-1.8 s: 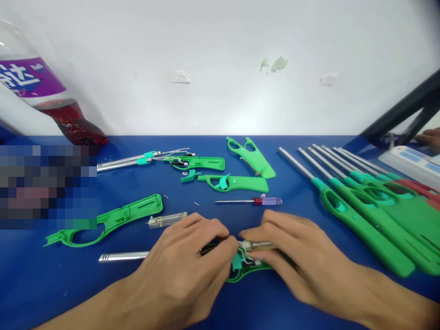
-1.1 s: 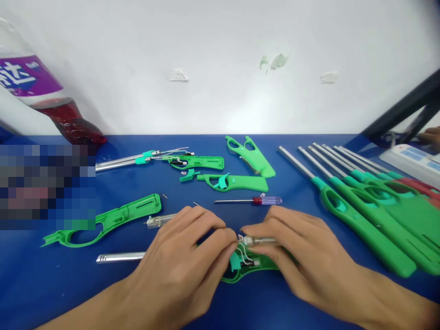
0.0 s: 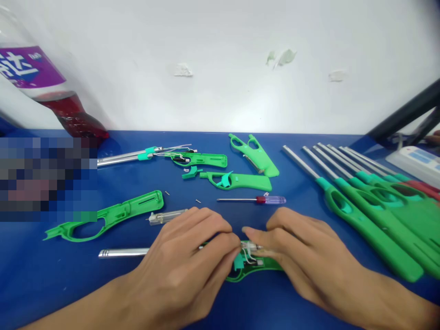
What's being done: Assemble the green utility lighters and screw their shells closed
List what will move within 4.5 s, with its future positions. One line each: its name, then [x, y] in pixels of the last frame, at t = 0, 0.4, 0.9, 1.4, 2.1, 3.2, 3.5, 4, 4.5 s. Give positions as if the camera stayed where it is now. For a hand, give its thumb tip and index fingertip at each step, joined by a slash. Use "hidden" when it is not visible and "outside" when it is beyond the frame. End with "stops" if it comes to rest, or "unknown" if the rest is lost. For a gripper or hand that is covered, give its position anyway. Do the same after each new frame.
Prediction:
clear plastic fuel tank: [256, 247] [255, 248] [253, 248] [251, 249] [263, 245] [267, 238] [262, 230] [269, 241] [265, 243]
left hand: [231, 243]/[241, 250] [231, 241]/[240, 250] [230, 246]/[240, 255] [227, 244]/[238, 255] [237, 245]/[243, 248] [225, 243]/[241, 235] [248, 265]/[239, 234] [247, 259]/[242, 235] [245, 259]/[241, 252]
right hand: [264, 237]/[253, 244] [266, 238]/[251, 245] [266, 238]/[248, 245] [263, 237]/[248, 245] [262, 248]/[251, 246] [262, 235]/[253, 232] [263, 232]/[248, 220] [266, 240]/[257, 240] [262, 242]/[261, 249]

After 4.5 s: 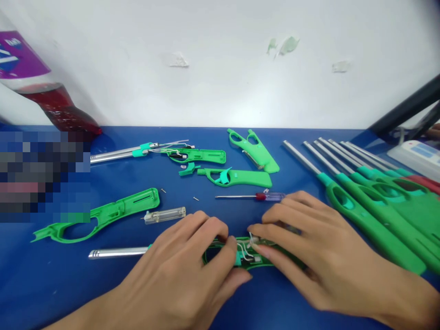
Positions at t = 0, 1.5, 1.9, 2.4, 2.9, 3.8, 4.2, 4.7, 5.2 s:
clear plastic fuel tank: [265, 242] [261, 245] [278, 249] stops
green lighter shell half: [241, 177] [241, 177] [241, 177] [241, 177] [241, 177] [241, 177] [241, 177] [245, 184] [247, 184]
left hand: [245, 259]/[240, 251] [242, 263]/[243, 256] [242, 263]/[244, 255] [241, 262]/[241, 255] [233, 258]/[245, 258] [248, 263]/[244, 261] [251, 276]/[249, 264] [236, 267]/[250, 260] [236, 271]/[252, 260]
right hand: [262, 241]/[261, 248] [272, 245]/[260, 255] [272, 226]/[262, 230] [258, 219]/[275, 236] [256, 221]/[271, 235] [270, 206]/[266, 210] [262, 208]/[244, 184] [266, 204]/[245, 195] [268, 195]/[251, 197]

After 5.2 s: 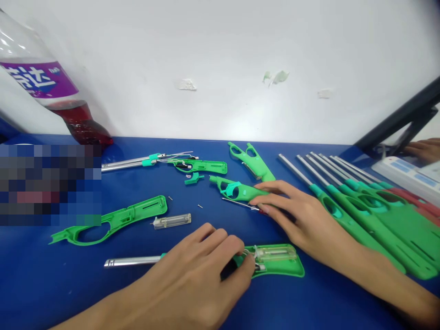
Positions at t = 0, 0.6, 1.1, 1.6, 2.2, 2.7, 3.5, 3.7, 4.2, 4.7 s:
green lighter shell half: [247, 193] [249, 190] [256, 190] [258, 204] [254, 208] [252, 210] [253, 212] [253, 208] [242, 221] [243, 229]
green lighter shell half with teal switch: [259, 165] [259, 165] [259, 165] [259, 165] [259, 165] [259, 165] [259, 165] [259, 165] [259, 164] [273, 169]
left hand: [238, 271]/[252, 262] [239, 272]/[250, 263] [220, 245]/[245, 236] [215, 213]/[225, 202] [213, 212]/[227, 198] [207, 201]/[218, 200] [209, 202]/[217, 209] [206, 197]/[214, 209] [209, 208]/[210, 219] [211, 212]/[207, 224]
right hand: [265, 203]/[250, 205] [279, 199]/[259, 202] [301, 209]/[279, 223] [292, 220]/[277, 231] [285, 205]/[277, 202] [272, 216]/[258, 198] [291, 189]/[257, 209] [302, 175]/[266, 199] [267, 191]/[254, 174] [277, 181]/[274, 172]

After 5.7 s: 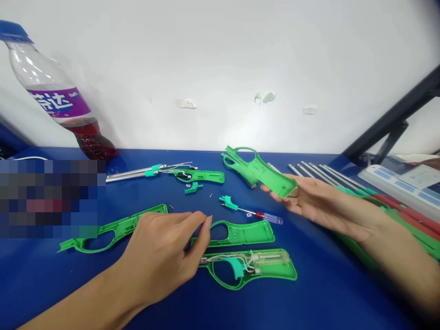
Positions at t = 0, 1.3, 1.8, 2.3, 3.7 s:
green lighter shell half with teal switch: [262, 173] [268, 246] [261, 231] [260, 268] [252, 265]
left hand: [205, 219]/[205, 231] [198, 221]/[217, 216] [207, 239]/[220, 227] [234, 274]/[212, 266] [220, 273]/[215, 265]
right hand: [289, 183]/[271, 179] [301, 250]/[274, 236] [266, 239]/[251, 216] [272, 286]/[263, 260] [260, 285]/[255, 258]

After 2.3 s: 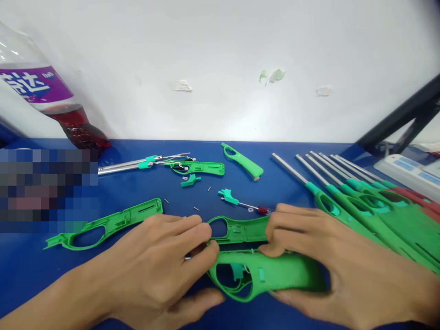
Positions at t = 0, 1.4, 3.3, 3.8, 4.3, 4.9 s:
green utility lighter with metal nozzle: [235, 273] [234, 269] [235, 268] [238, 270] [241, 265] [237, 237]
green lighter shell half with teal switch: [262, 273] [254, 267] [253, 266] [255, 266] [260, 266] [252, 238]
left hand: [231, 283]/[207, 267] [216, 275]/[212, 265] unknown
right hand: [275, 288]/[266, 261] [261, 287]/[256, 257] [263, 247]/[277, 270] [256, 261]/[272, 265] [254, 281]/[259, 258] [260, 245]/[267, 240]

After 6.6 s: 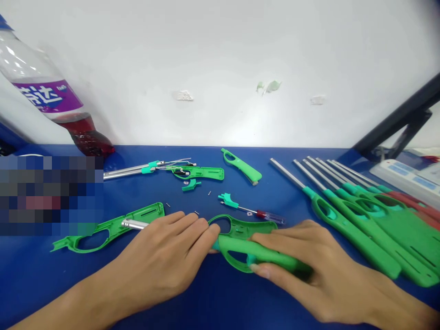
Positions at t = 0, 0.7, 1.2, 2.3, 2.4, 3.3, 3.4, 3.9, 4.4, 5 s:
green utility lighter with metal nozzle: [244, 249] [255, 304] [252, 301] [239, 271] [239, 271] [239, 271] [239, 271] [239, 271] [239, 273] [211, 267]
green lighter shell half: [240, 227] [238, 231] [238, 226] [259, 191] stops
green lighter shell half with teal switch: [258, 252] [275, 311] [270, 305] [259, 278] [259, 278] [259, 278] [259, 278] [259, 278] [264, 281] [235, 256]
screwdriver with purple and red handle: [261, 214] [261, 214] [261, 214] [261, 214] [261, 214] [259, 210] [259, 209] [268, 195] [281, 206] [280, 195]
left hand: [206, 237]/[218, 228] [247, 310]/[232, 277] [222, 284]/[237, 279] [221, 265]/[234, 246] [204, 232]/[220, 223] [190, 210]/[193, 221] [190, 210]/[192, 223] [192, 209]/[196, 220] [251, 308]/[249, 319] [248, 295]/[241, 277]
right hand: [259, 261]/[251, 256] [252, 237]/[246, 225] [257, 232]/[247, 235] [272, 198]/[267, 196] [269, 198]/[265, 197] [260, 214]/[258, 212] [261, 212]/[258, 211] [278, 199]/[266, 197] [283, 196]/[268, 197] [281, 190]/[273, 192]

